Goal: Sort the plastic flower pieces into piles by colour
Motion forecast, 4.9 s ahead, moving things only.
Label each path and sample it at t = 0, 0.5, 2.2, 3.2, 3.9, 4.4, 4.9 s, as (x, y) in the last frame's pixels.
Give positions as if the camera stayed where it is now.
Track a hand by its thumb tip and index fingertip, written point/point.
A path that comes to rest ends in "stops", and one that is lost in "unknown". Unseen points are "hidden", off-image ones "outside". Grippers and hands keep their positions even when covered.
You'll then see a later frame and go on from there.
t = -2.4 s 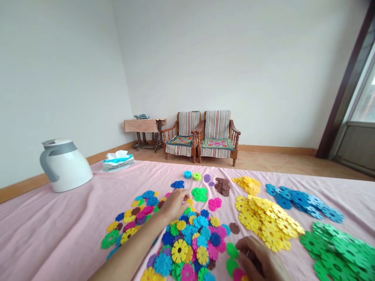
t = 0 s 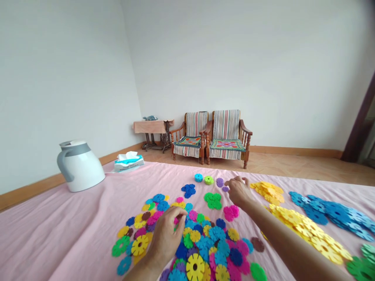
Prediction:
pink flower piece: (244, 266) (244, 266) (244, 266) (244, 266) (246, 269) (240, 222) hidden
left hand: (184, 216)/(188, 217) (177, 209)/(181, 209) (186, 218)/(190, 219) stops
right hand: (227, 190)/(227, 187) (220, 188)/(221, 184) (245, 216)/(242, 218) (242, 210)/(239, 209) (252, 277)/(250, 265) (246, 222)/(246, 223) (238, 237)/(234, 237)

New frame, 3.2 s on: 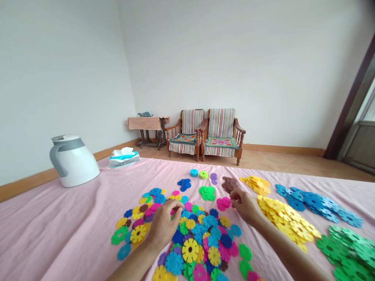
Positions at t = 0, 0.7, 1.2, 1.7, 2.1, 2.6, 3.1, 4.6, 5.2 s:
pink flower piece: (233, 249) (234, 249) (231, 211) hidden hidden hidden hidden hidden hidden
pink flower piece: hidden hidden (229, 234) (229, 234) (228, 231) (229, 206) hidden hidden hidden
right hand: (233, 201)/(231, 200) (239, 255)/(238, 245) (236, 211)/(236, 212) (228, 224)/(225, 224) (232, 235)/(228, 232) (234, 200)/(233, 201) (239, 258)/(230, 251) unknown

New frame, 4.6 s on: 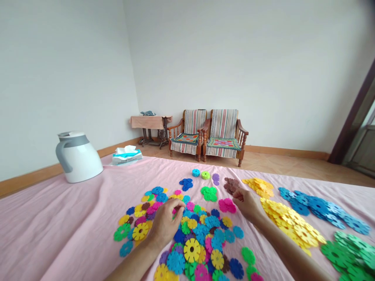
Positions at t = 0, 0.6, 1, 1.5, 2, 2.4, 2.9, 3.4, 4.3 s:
pink flower piece: (257, 278) (257, 278) (258, 278) (237, 209) hidden hidden hidden hidden hidden
pink flower piece: hidden outside outside outside outside outside outside (241, 218) hidden

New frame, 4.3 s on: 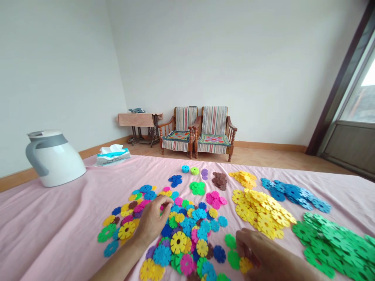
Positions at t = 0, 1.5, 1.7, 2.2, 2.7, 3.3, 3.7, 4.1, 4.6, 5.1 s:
light blue flower piece: (223, 222) hidden hidden hidden (225, 221) (226, 222) (229, 223) (232, 227) stops
left hand: (171, 204)/(174, 206) (171, 204)/(175, 206) (171, 204)/(175, 206) (173, 205)/(177, 206) (174, 207)/(178, 208) (173, 206)/(177, 207) (174, 206)/(178, 208) (184, 222)/(190, 217) (177, 225)/(183, 226) (194, 241)/(200, 217)
right hand: (261, 278)/(251, 263) (212, 235)/(200, 226) (215, 238)/(204, 228) (222, 237)/(216, 225) (230, 225)/(224, 218) (228, 229)/(227, 225) (229, 225)/(228, 228) (232, 229)/(229, 231) stops

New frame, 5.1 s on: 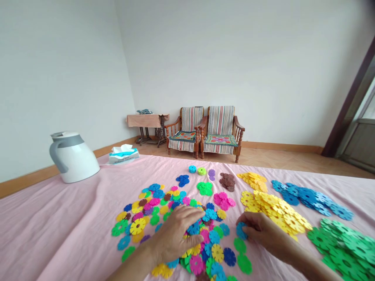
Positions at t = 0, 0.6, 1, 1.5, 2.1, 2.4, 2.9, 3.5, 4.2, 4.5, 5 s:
light blue flower piece: (242, 230) (241, 230) (240, 229) (241, 230) (243, 225) (262, 237) (268, 249) (265, 255) (265, 255) (265, 255) hidden
heap of mixed-colour flower pieces: (189, 236) (189, 235) (188, 234) (189, 238) (192, 246) (195, 251) (196, 253) (190, 252) (186, 244) (183, 238) (185, 238)
left hand: (203, 240)/(208, 217) (197, 222)/(199, 210) (189, 205)/(186, 195) (209, 221)/(206, 205) (216, 235)/(211, 224) (241, 247)/(237, 222) (234, 270)/(231, 242) (203, 234)/(206, 223) (191, 208)/(192, 196) (160, 191)/(161, 184) (172, 197)/(175, 192)
right hand: (244, 231)/(240, 234) (243, 229)/(239, 233) (242, 230)/(239, 233) (243, 229)/(238, 231) (244, 224)/(240, 226) (261, 233)/(258, 237) (268, 242)/(260, 240) (249, 254)/(241, 246) (245, 252)/(239, 242) (245, 251)/(239, 246) unknown

